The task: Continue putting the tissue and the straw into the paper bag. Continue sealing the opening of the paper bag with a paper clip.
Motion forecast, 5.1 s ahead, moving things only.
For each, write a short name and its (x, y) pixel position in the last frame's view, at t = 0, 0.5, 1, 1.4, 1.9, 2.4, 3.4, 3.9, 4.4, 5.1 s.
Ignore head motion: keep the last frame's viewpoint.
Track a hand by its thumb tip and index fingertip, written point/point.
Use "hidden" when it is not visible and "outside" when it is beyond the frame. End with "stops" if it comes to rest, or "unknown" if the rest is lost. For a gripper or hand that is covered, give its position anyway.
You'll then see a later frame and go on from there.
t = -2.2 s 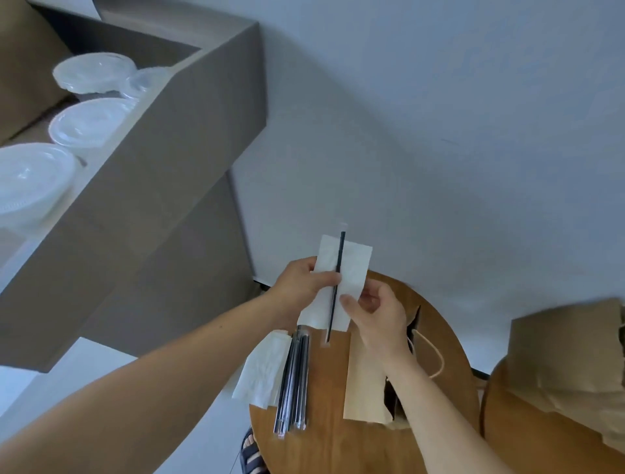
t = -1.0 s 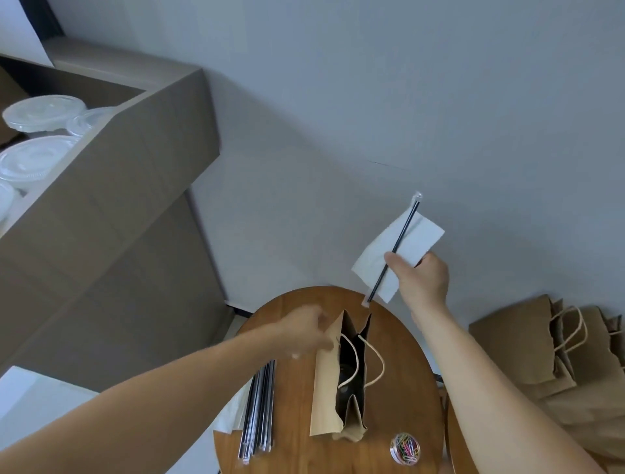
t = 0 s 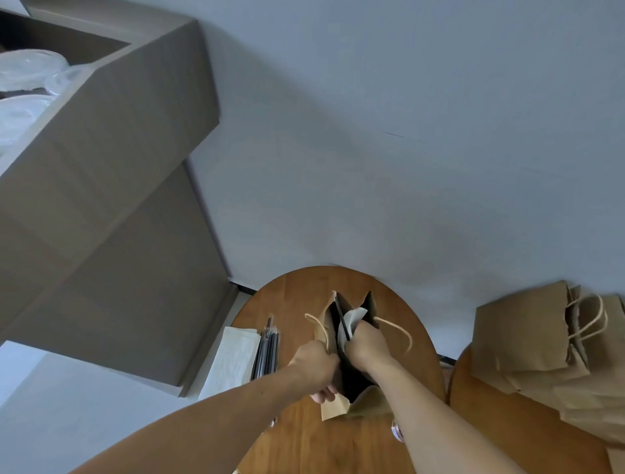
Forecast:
white paper tissue: (353, 323) (341, 359) (355, 371) (355, 371) (355, 371) (355, 371) hidden hidden hidden hidden
wrapped black straw: (344, 325) (343, 361) (352, 373) (352, 373) (352, 373) (352, 373) hidden hidden hidden hidden
brown paper bag with handles: (352, 371) (356, 356) (355, 371) (356, 369) (354, 372) (349, 370) (360, 371) (363, 367) (372, 363) (372, 362)
left hand: (327, 359)/(332, 375) (320, 359)/(320, 375) (329, 352)/(331, 359) (350, 383)/(342, 348) (337, 363)/(341, 380) (337, 377)/(336, 394) (350, 354)/(347, 368) (354, 345)/(356, 347) (358, 336)/(355, 348) (357, 336)/(354, 347)
right hand: (350, 340)/(346, 340) (348, 360)/(347, 359) (342, 301)/(350, 291) (385, 311)/(389, 328) (371, 409)/(365, 367) (340, 430)/(375, 381) (391, 352)/(387, 317) (384, 348)/(385, 348) (419, 418)/(416, 421) (409, 422)/(410, 425)

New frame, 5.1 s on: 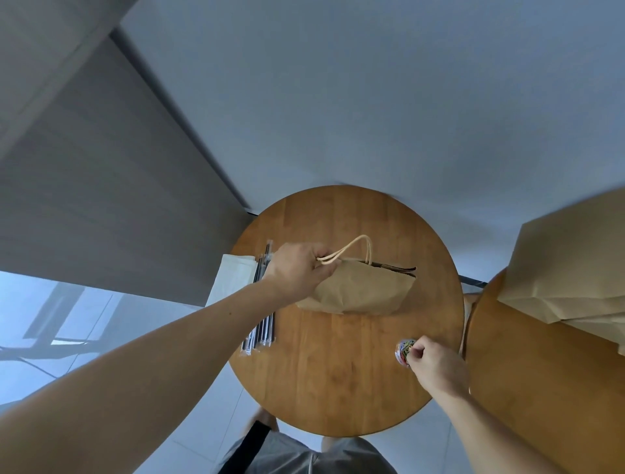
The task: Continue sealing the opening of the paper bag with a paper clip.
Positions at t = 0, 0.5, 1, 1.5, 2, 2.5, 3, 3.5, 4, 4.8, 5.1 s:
brown paper bag with handles: (358, 287) (348, 290) (340, 293) (339, 292) (340, 291) (342, 292) (344, 294) (340, 290) (347, 290) (198, 234) hidden
red paper clip: hidden (363, 298) (347, 265) (345, 257) (343, 255) (343, 260) (344, 265) (346, 269) (346, 269) (168, 115) hidden
left hand: (337, 259)/(331, 271) (338, 260)/(329, 270) (337, 261)/(327, 270) (336, 259)/(328, 270) (338, 256)/(335, 261) (336, 258)/(330, 266) (337, 261)/(332, 270) (312, 269)/(317, 241) (288, 279)/(293, 276) (46, 194)/(45, 222) unknown
right hand: (412, 349)/(414, 352) (362, 305)/(362, 308) (348, 273)/(352, 265) (348, 256)/(345, 254) (348, 251)/(346, 248) (344, 258)/(353, 258) (344, 262)/(349, 259) (373, 266)/(375, 253) (399, 284)/(398, 287) (329, 130)/(339, 133) unknown

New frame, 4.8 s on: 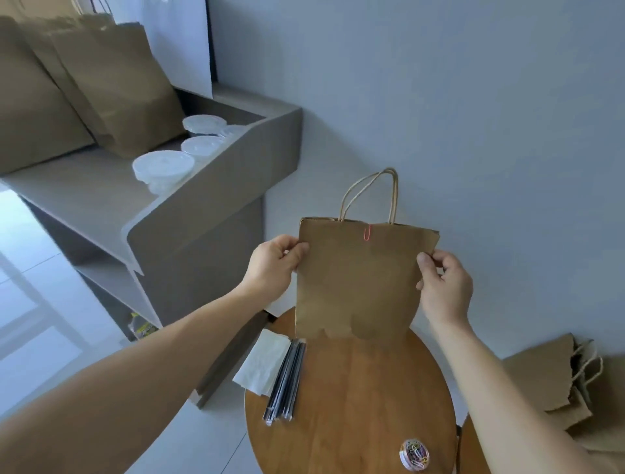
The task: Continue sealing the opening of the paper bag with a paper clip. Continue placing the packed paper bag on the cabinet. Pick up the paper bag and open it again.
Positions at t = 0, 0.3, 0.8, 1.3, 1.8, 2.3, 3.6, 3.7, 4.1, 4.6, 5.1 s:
brown paper bag with handles: (361, 279) (269, 207) outside outside outside outside outside outside hidden hidden hidden
red paper clip: (367, 233) (290, 115) outside outside outside outside hidden hidden hidden hidden hidden
left hand: (304, 246)/(306, 256) (186, 138)/(197, 157) outside outside outside outside (61, 75)/(56, 47) (124, 93)/(122, 66) (322, 210)/(331, 175) (505, 348)/(518, 314) outside
right hand: (422, 253)/(423, 256) (374, 145)/(375, 145) outside outside (12, 45)/(8, 36) (34, 34)/(9, 27) (109, 83)/(138, 64) (157, 103)/(186, 83) (353, 246)/(385, 221) (538, 399)/(582, 393) outside

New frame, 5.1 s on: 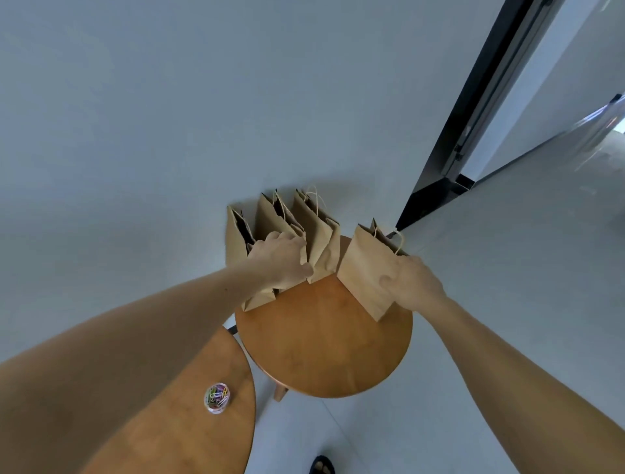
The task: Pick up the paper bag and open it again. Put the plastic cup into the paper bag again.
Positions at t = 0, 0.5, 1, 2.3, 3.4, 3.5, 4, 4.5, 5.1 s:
brown paper bag with handles: (371, 272) (378, 265) (349, 293) (57, 428) (53, 400) (56, 393) (18, 408) stops
left hand: (310, 265)/(303, 242) (333, 263)/(324, 248) (305, 266)/(296, 255) (66, 460)/(48, 441) outside (27, 416)/(25, 437) (28, 430)/(19, 394) outside outside
right hand: (384, 276)/(395, 265) (401, 258)/(410, 260) (362, 269)/(371, 271) (59, 432)/(105, 411) (140, 347)/(144, 351) (119, 362)/(129, 363) (88, 375)/(100, 343) outside outside

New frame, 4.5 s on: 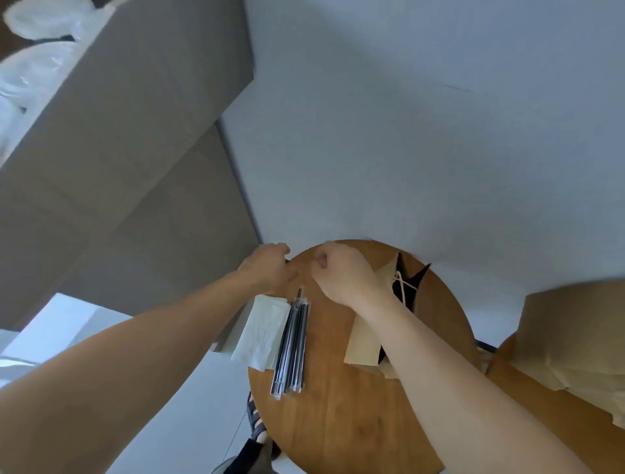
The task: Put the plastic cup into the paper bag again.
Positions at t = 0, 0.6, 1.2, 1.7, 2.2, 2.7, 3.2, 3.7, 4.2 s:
brown paper bag with handles: (384, 323) (384, 323) (384, 323) (384, 323) (384, 323) (384, 323) (391, 324) (399, 335) (395, 336)
clear lidded plastic cup: (47, 20) (47, 20) (47, 20) (16, 17) outside (455, 209) (426, 234) (439, 281) (417, 327)
left hand: (297, 264)/(288, 255) (224, 32)/outside outside outside outside (393, 220)/(393, 197) (397, 327)/(381, 310) (372, 301)/(367, 308) (372, 306)/(370, 311)
right hand: (318, 260)/(314, 268) (296, 56)/(303, 48) outside outside outside (437, 205)/(468, 150) (413, 236)/(446, 197) (429, 302)/(439, 244) (418, 355)/(399, 294)

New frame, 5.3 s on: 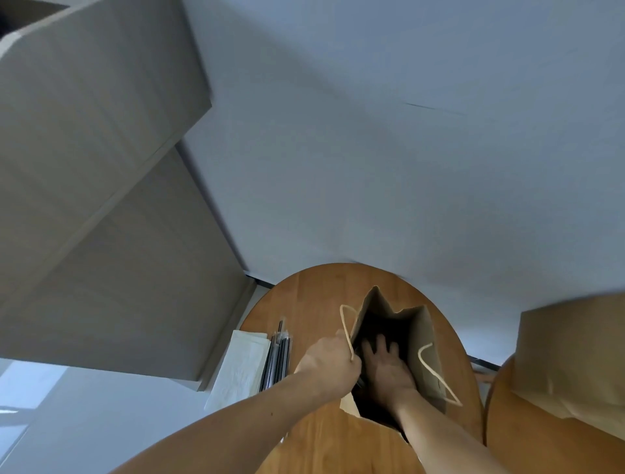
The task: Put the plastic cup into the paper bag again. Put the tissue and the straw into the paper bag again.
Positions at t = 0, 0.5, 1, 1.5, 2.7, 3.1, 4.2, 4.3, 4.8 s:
brown paper bag with handles: (391, 364) (382, 370) (373, 367) stops
white paper tissue: hidden hidden hidden (238, 371) (247, 363) (252, 357) (321, 278) (341, 274) (471, 233)
wrapped black straw: hidden hidden hidden hidden (291, 385) (292, 381) (313, 293) (331, 289) (458, 241)
left hand: (353, 351)/(349, 349) (364, 373)/(357, 347) (260, 319)/(261, 327) (227, 345)/(233, 336) (244, 346)/(244, 346) (250, 342)/(251, 342) (315, 273)/(322, 269) (334, 266)/(340, 266) (348, 365)/(348, 316)
right hand: (354, 380)/(362, 340) (392, 316)/(386, 302) (277, 297)/(274, 302) (247, 370)/(256, 381) (289, 392)/(294, 394) (288, 378)/(292, 390) (313, 294)/(329, 279) (322, 290)/(333, 281) (450, 239)/(459, 248)

